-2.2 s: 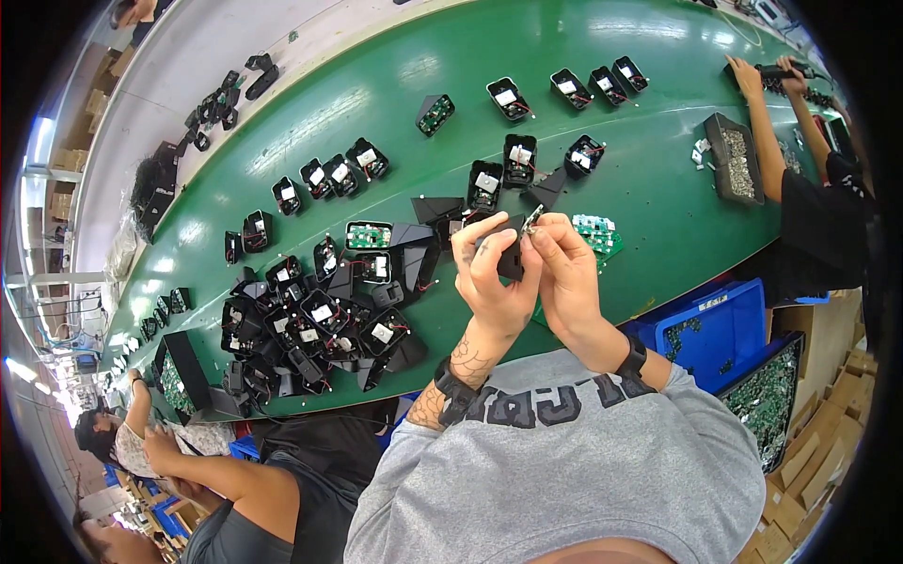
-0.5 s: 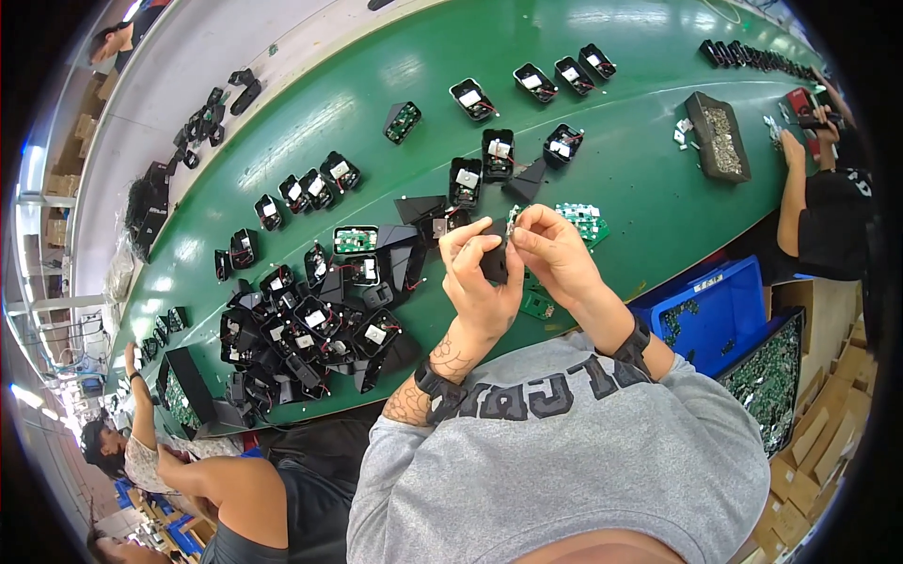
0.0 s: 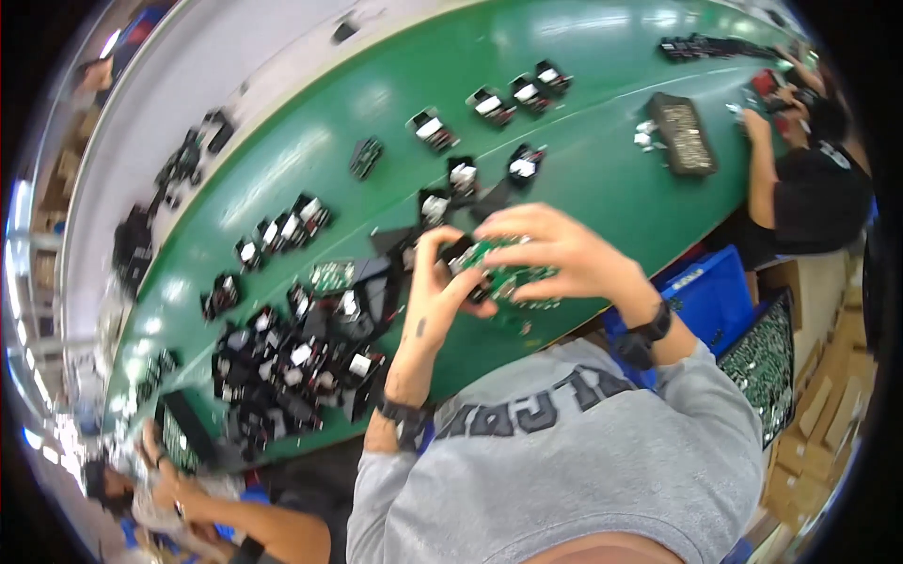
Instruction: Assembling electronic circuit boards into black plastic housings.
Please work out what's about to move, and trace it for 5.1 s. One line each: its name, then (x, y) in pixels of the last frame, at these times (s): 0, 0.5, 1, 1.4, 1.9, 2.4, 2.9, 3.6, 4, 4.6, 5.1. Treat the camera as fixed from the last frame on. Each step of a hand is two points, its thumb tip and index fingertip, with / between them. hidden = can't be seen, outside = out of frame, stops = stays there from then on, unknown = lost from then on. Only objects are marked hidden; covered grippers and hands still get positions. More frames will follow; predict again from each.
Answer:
black plastic housing: (463, 265) (476, 270) (475, 262) (484, 259) (481, 264) (337, 184) (304, 173) (316, 171) (296, 188) stops
green circuit board: (484, 259) (495, 268) (477, 262) (482, 261) (479, 264) (336, 181) (300, 172) (315, 167) (294, 186) stops
black plastic housing: (209, 306) (209, 306) (209, 306) (209, 306) (209, 306) (209, 306) (209, 306) (209, 306) (209, 306) (200, 321) (194, 330)
green circuit board: hidden hidden hidden hidden hidden hidden hidden (543, 234) (494, 243) (596, 191) (606, 196)
left hand: (478, 268)/(457, 236) (478, 281)/(475, 234) (468, 268)/(470, 217) (499, 272)/(476, 220) (491, 276)/(472, 225) (366, 185)/(346, 158) (319, 168)/(307, 162) (319, 176)/(296, 161) (248, 204)/(234, 198) (174, 311)/(171, 305) (192, 327)/(185, 322)
right hand: (522, 293)/(495, 260) (509, 303)/(485, 248) (509, 290)/(486, 261) (509, 275)/(494, 232) (493, 261)/(484, 227) (493, 208)/(482, 172) (606, 206)/(596, 199) (545, 240)/(540, 225) (498, 259)/(494, 236) (615, 193)/(616, 188) (620, 218)/(613, 199)

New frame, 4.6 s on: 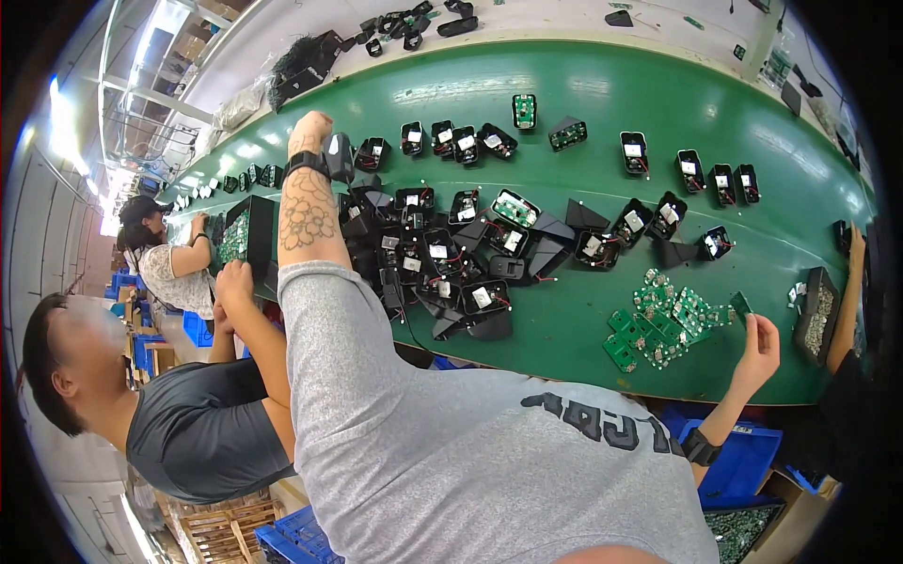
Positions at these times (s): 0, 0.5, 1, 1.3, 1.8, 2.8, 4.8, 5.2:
black plastic housing: (340, 157) (329, 161) (344, 136) (527, 171) (618, 266) (648, 291) (658, 272) (656, 268)
green circuit board: (741, 306) (743, 317) (755, 323) (633, 328) (666, 333) (667, 299) (674, 275) (673, 270)
left hand: (323, 133)/(323, 127) (328, 157)/(323, 149) (342, 140)/(345, 136) (519, 181)/(518, 148) (625, 288)/(617, 228) (671, 303)/(664, 252) (671, 284)/(670, 248) (670, 279)/(667, 244)
right hand: (752, 320)/(754, 317) (739, 342)/(747, 323) (747, 341)/(764, 319) (640, 374)/(637, 271) (703, 334)/(647, 293) (659, 344)/(677, 300) (684, 289)/(687, 275) (677, 289)/(684, 279)

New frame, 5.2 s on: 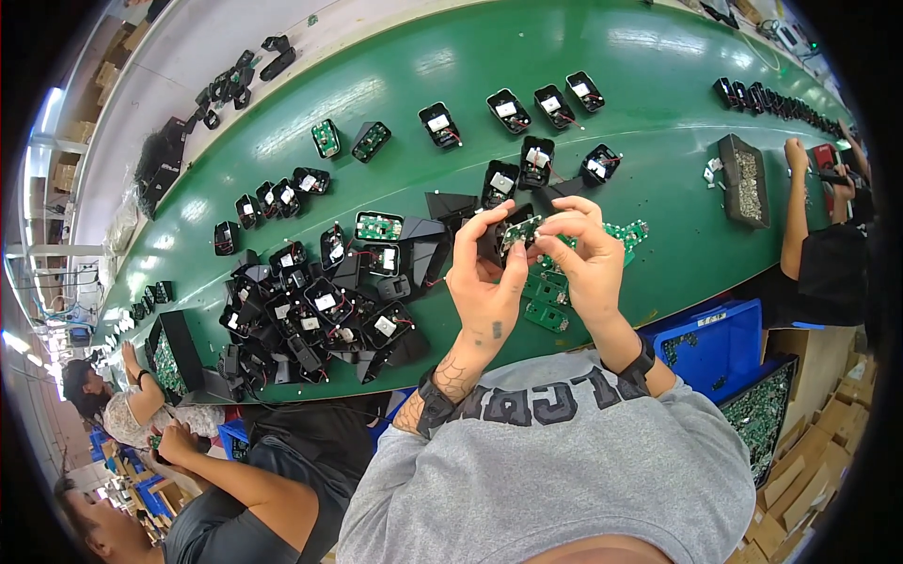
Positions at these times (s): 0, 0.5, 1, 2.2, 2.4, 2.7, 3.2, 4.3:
black plastic housing: (501, 238) (513, 240) (527, 274) (561, 246) (558, 240) (565, 248) (596, 215) (379, 138)
green circuit board: (521, 231) (533, 234) (536, 269) (561, 243) (556, 236) (565, 245) (597, 212) (378, 136)
left hand: (520, 244)/(499, 209) (525, 250)/(511, 217) (525, 260)/(511, 225) (547, 265)/(527, 202) (546, 256)/(530, 197) (553, 264)/(557, 206) (551, 225)/(563, 180) (207, 218)/(207, 228)
right hand: (536, 247)/(540, 234) (533, 253)/(538, 244) (556, 305)/(535, 256) (561, 260)/(553, 212) (551, 247)/(541, 202) (560, 250)/(553, 209) (577, 221)/(575, 173) (677, 250)/(672, 224)

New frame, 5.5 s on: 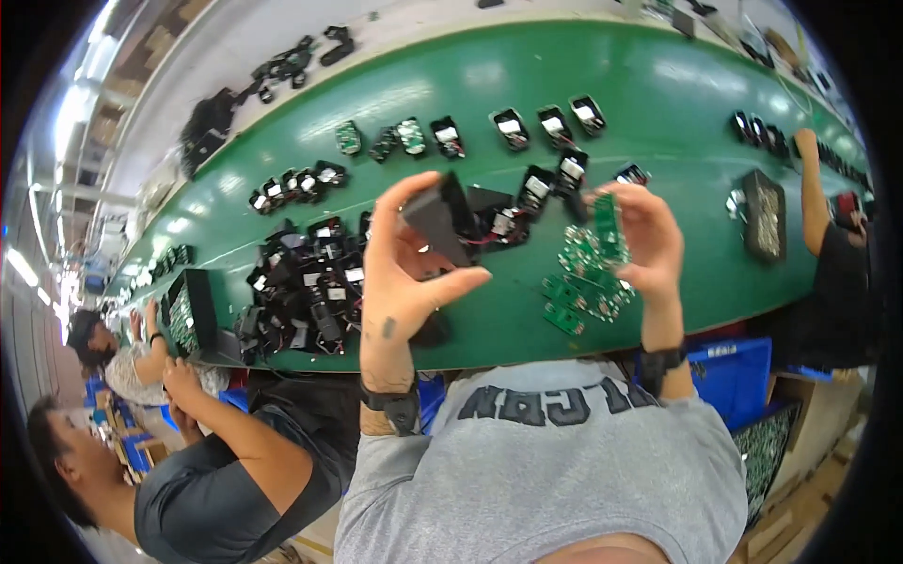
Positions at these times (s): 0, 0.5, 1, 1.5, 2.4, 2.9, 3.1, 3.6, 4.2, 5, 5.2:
black plastic housing: (440, 219) (547, 234) (553, 224) (553, 214) (559, 231) (567, 242) (571, 249) (575, 264) (571, 261) (570, 237) (567, 227)
green circuit board: (608, 230) (582, 239) (580, 248) (556, 231) (571, 236) (581, 227) (586, 228) (587, 234) (586, 259) (595, 240) (576, 235)
left hand: (481, 272)/(424, 171) (570, 294)/(540, 195) (574, 281)/(541, 189) (560, 232)/(542, 194) (567, 234)/(548, 213) (570, 236)/(571, 214) (570, 241)/(578, 221) (578, 256)/(584, 231) (580, 256)/(569, 222) (581, 250)/(588, 204) (567, 230)/(568, 185)
right hand: (624, 273)/(618, 191) (608, 278)/(589, 209) (605, 282)/(581, 227) (588, 258)/(574, 227) (594, 238)/(594, 224) (589, 246)/(593, 235) (588, 247)/(593, 238) (589, 256)/(591, 249) (610, 297)/(610, 265) (595, 273)/(603, 219) (582, 265)/(585, 219)

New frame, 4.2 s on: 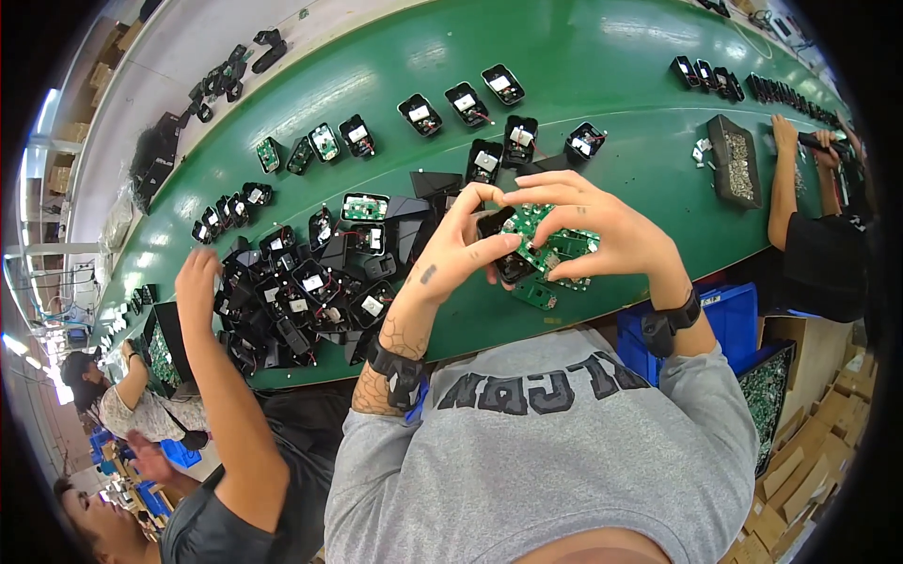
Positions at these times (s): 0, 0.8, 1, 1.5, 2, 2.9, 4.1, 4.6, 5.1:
black plastic housing: (505, 245) (499, 220) (494, 209) (493, 216) (513, 219) (512, 218) (586, 79) stops
green circuit board: (531, 234) (525, 218) (507, 212) (494, 214) (511, 216) (510, 214) (587, 77) stops
black plastic housing: (213, 221) (213, 221) (213, 221) (213, 221) (213, 221) (213, 221) (202, 229) (411, 147) (563, 215)
green circuit board: hidden hidden hidden hidden hidden hidden (597, 211) (614, 198) (638, 216)
left hand: (516, 237)/(502, 201) (517, 231)/(518, 180) (496, 213)/(493, 163) (525, 237)/(493, 170) (527, 239)/(491, 164) (515, 245)/(500, 177) (188, 219)/(189, 213) (362, 156)/(377, 100) (532, 237)/(530, 205)
right hand: (556, 275)/(551, 242) (536, 253)/(533, 196) (522, 246)/(513, 199) (529, 247)/(506, 213) (527, 219)/(512, 172) (521, 216)/(512, 181) (640, 194)/(637, 183) (615, 198)/(626, 176) (642, 239)/(631, 195)

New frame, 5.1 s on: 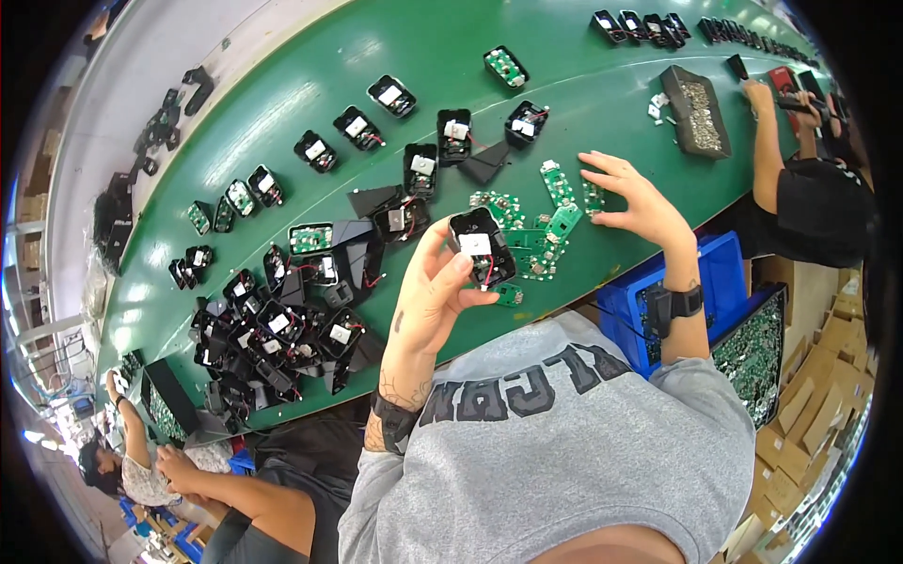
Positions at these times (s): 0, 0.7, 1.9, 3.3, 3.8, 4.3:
black plastic housing: (481, 248) (444, 245) (467, 259) (425, 277) stops
green circuit board: (593, 196) (501, 242) (484, 229) (482, 243) (484, 244) (488, 253)
left hand: (468, 257)/(465, 215) (479, 262)/(422, 217) (493, 248)/(481, 207) (478, 259)/(480, 230) (475, 259)/(482, 227) (482, 262)/(493, 224)
right hand: (601, 219)/(582, 174) (522, 271)/(496, 202) (514, 256)/(509, 243) (492, 261)/(491, 248) (491, 260)/(482, 243) (497, 260)/(481, 245)

